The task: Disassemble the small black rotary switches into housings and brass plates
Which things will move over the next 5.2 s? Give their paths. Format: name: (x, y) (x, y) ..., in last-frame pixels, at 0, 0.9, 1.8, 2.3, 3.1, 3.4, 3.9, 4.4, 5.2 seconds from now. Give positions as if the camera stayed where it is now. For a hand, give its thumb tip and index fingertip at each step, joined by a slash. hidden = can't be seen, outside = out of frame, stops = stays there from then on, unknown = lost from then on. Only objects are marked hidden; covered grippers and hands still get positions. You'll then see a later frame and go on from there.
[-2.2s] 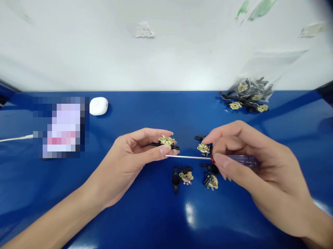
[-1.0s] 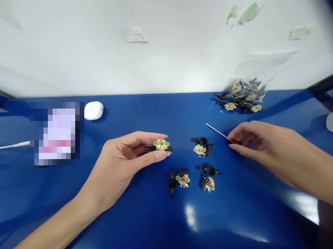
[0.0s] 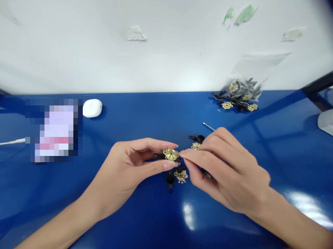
brass switch plate: (171, 154) (161, 143) (156, 137) (131, 117) (144, 127) (143, 128) (145, 129) (150, 133) (173, 161)
black switch housing: (166, 157) (160, 148) (158, 140) (133, 122) (146, 131) (145, 133) (146, 133) (149, 137) (170, 163)
tiny metal screw: hidden (170, 156) (171, 147) (154, 150) (170, 140) (175, 142) stops
left hand: (180, 162)/(179, 150) (170, 149)/(168, 137) (161, 138)/(164, 131) (137, 120)/(137, 114) (150, 129)/(150, 122) (150, 129)/(150, 123) (151, 130)/(151, 123) (158, 139)/(156, 126) (182, 168)/(181, 144)
right hand: (190, 158)/(182, 164) (179, 152)/(174, 158) (179, 146)/(175, 150) (159, 150)/(161, 153) (173, 140)/(175, 143) (178, 134)/(177, 138) (178, 138)/(177, 145) (180, 136)/(177, 141) (180, 156)/(162, 153)

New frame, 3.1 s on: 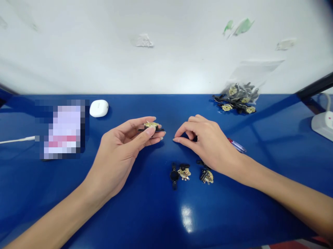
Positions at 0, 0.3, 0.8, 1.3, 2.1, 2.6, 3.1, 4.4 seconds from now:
brass switch plate: (152, 124) (151, 126) (153, 127) (157, 130) (180, 156) (193, 132) (187, 135) (174, 137)
black switch housing: (153, 129) (152, 130) (153, 131) (156, 134) (177, 157) (166, 140) (162, 137) (156, 133)
small copper contact ring: hidden hidden hidden hidden hidden (167, 139) (163, 137) (157, 132)
left hand: (157, 127)/(157, 120) (158, 127)/(157, 122) (159, 128)/(158, 121) (165, 136)/(162, 124) (188, 162)/(187, 140) (175, 144)/(171, 135) (171, 139)/(167, 133) (165, 137)/(160, 129)
right hand: (177, 139)/(179, 142) (181, 133)/(181, 136) (182, 137)/(181, 144) (184, 135)/(181, 140) (186, 151)/(169, 149) (195, 130)/(194, 132) (192, 133)/(189, 135) (176, 131)/(176, 139)

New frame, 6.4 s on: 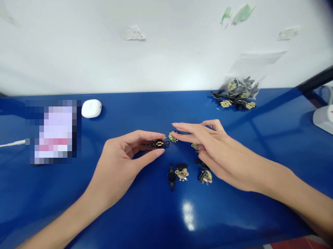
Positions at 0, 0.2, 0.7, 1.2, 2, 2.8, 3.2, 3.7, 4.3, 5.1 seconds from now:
black switch housing: (159, 144) (159, 145) (160, 146) (166, 151) (165, 154) (162, 147) (162, 145) (160, 145) (160, 145) (168, 152)
small copper contact ring: (159, 144) (160, 144) (160, 145) (167, 150) hidden (180, 134) (176, 133) (172, 136) hidden hidden
left hand: (169, 149)/(167, 139) (169, 150)/(166, 139) (169, 151)/(166, 140) (172, 156)/(172, 140) (170, 160)/(170, 138) (167, 152)/(163, 133) (167, 152)/(163, 133) (167, 150)/(162, 132) (167, 151)/(162, 133) (171, 160)/(175, 141)
right hand: (202, 150)/(174, 126) (201, 150)/(173, 126) (203, 150)/(177, 126) (183, 149)/(179, 151) (175, 151)/(173, 154) (188, 136)/(184, 135) (183, 133)/(177, 136) (178, 136)/(172, 140) (196, 124)/(189, 124) (185, 153)/(179, 152)

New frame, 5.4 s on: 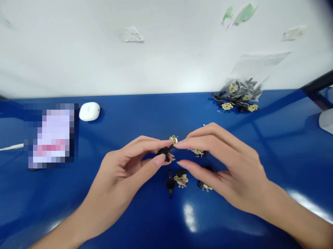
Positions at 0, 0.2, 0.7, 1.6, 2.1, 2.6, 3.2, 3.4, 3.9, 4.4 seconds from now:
black switch housing: (165, 153) (169, 162) (170, 164) (169, 171) (174, 139) (165, 150) (165, 148) (165, 148) (166, 145) (166, 145)
small black switch lever: hidden (174, 166) hidden hidden (141, 143) (139, 144) (141, 143) (141, 143) (143, 143) (162, 156)
left hand: (169, 157)/(176, 147) (169, 159)/(176, 147) (172, 161)/(178, 148) (170, 158)/(185, 162) (143, 137)/(152, 135) (139, 137)/(147, 135) (143, 136)/(150, 137) (143, 137)/(150, 137) (143, 136)/(153, 136) (150, 148)/(169, 145)
right hand: (184, 160)/(177, 150) (176, 169)/(168, 160) (179, 165)/(174, 169) (177, 157)/(173, 161) (187, 151)/(182, 152) (177, 158)/(171, 160) (171, 150)/(163, 146) (172, 148)/(164, 144) (174, 145)/(169, 137) (171, 154)/(168, 154)

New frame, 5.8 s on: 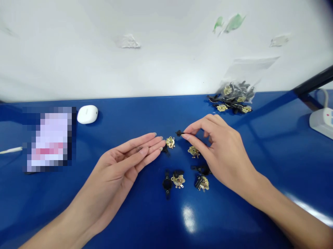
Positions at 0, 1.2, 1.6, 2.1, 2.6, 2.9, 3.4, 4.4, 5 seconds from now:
small black switch lever: (181, 133) (176, 154) (176, 155) (171, 153) stops
left hand: (152, 147)/(154, 134) (165, 152)/(158, 146) (165, 150)/(160, 142) (161, 148)/(161, 140) (159, 149)/(160, 141) (158, 150)/(160, 140) (136, 132)/(158, 135) (138, 138)/(158, 138) (134, 137)/(140, 150)
right hand: (186, 136)/(186, 137) (179, 156)/(183, 156) (180, 154)/(182, 156) (176, 152)/(178, 154) (175, 152)/(180, 153) (175, 152)/(180, 153) (177, 150)/(176, 151) (168, 169)/(168, 174) (141, 245)/outside

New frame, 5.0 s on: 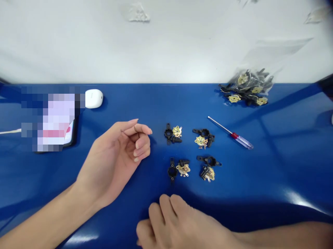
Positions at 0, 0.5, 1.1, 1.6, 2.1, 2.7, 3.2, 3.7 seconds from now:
left hand: (140, 120)/(146, 133) (143, 124)/(146, 135) (152, 138)/(151, 142) (152, 138)/(151, 141) (139, 120)/(183, 132) (145, 121)/(154, 123) (154, 127)/(156, 125) (157, 135)/(158, 131)
right hand: (144, 224)/(159, 233) (185, 164)/(183, 176) (181, 128)/(176, 131) (185, 124)/(179, 124) (166, 148)/(162, 158) (184, 125)/(182, 129) (189, 120)/(184, 122) (215, 112)/(208, 111)

